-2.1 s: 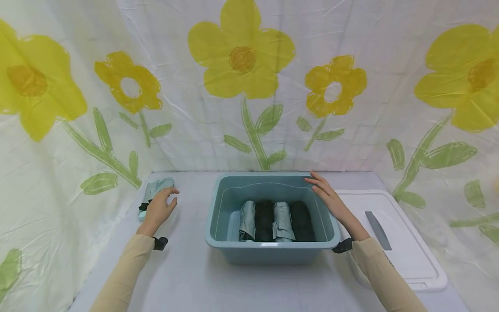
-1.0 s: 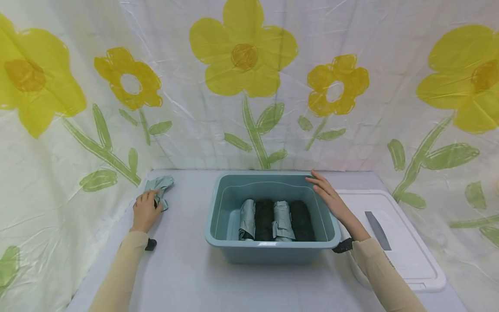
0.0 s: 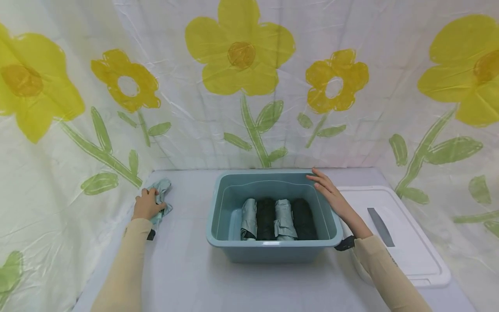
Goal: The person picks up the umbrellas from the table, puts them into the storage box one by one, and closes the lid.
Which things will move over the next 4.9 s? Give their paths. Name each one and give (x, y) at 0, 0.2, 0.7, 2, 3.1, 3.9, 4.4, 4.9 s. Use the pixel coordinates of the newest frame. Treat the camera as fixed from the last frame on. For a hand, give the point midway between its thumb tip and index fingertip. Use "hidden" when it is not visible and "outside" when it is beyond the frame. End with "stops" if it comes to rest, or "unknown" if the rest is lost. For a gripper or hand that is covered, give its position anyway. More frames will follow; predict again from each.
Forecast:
light blue folded umbrella: (158, 202) (159, 204) (163, 207) (174, 198) (187, 193) (194, 193) (199, 191) (210, 190)
left hand: (157, 200) (158, 202) (163, 203) (174, 195) (188, 190) (194, 190) (199, 189) (211, 187)

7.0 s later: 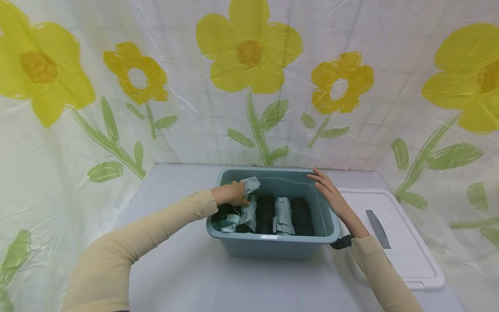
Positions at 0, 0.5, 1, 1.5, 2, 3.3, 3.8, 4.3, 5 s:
right hand: (310, 180) (310, 180) (309, 180) (310, 180) (309, 179) (329, 186) (354, 197) (364, 217) (373, 226)

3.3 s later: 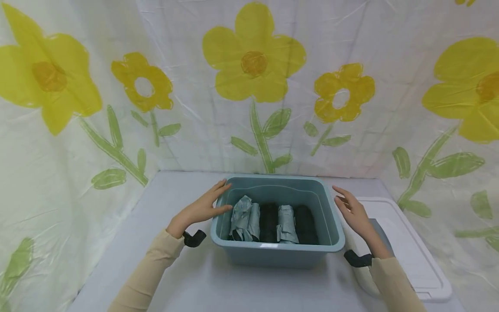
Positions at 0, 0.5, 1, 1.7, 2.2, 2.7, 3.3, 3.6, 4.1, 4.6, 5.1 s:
white box lid with gray handle: (389, 244) (389, 244) (389, 244) (387, 241) (387, 238) (387, 222) (388, 202) (380, 194) (351, 190) (315, 195) (286, 202)
right hand: (332, 193) (357, 204) (368, 225) (377, 234) (376, 230) (378, 214) (380, 194) (373, 187) (346, 185) (312, 193) (284, 201)

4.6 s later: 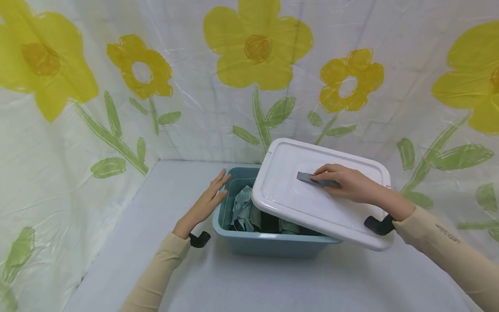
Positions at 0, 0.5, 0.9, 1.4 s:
white box lid with gray handle: (321, 188) (292, 195) (282, 202) (279, 201)
right hand: (316, 185) (287, 193) (276, 198) (273, 198)

